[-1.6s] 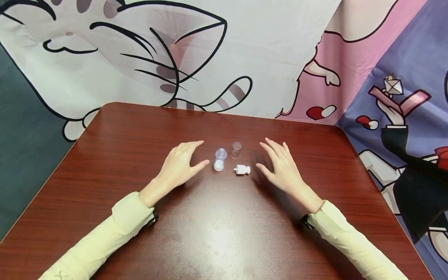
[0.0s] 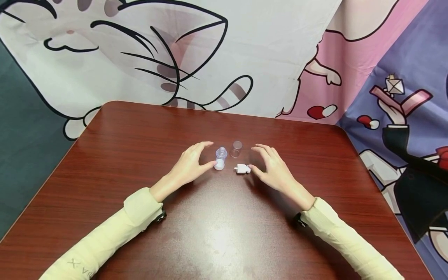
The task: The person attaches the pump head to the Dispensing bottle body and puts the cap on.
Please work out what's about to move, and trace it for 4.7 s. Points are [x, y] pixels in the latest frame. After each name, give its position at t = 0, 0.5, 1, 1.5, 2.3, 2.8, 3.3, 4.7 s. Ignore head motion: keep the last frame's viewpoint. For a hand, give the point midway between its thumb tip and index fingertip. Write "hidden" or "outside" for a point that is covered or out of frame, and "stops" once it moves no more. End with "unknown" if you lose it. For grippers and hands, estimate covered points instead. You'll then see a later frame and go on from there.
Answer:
left hand: [214, 153] [218, 156] [220, 156] [222, 157] stops
right hand: [250, 158] [248, 160] [247, 160] [245, 163] [243, 166] [242, 167] [240, 169] [241, 171]

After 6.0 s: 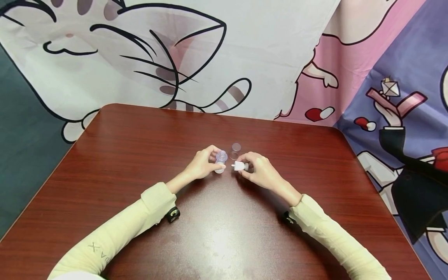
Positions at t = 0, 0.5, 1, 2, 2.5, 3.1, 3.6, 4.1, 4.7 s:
white pump head: [240, 166] [240, 165] [239, 163] [239, 161] [239, 160] [238, 157] [236, 156] [234, 155] [232, 155]
right hand: [238, 167] [238, 167] [237, 165] [237, 162] [237, 161] [236, 159] [235, 157] [232, 156] [230, 156]

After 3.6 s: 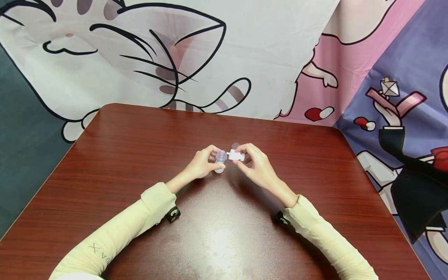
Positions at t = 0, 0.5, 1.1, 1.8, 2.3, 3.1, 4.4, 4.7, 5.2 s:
white pump head: [236, 156] [233, 155] [232, 154] [230, 153] [229, 152] [226, 150] stops
right hand: [235, 157] [231, 156] [229, 156] [228, 154] [227, 152] [225, 150] stops

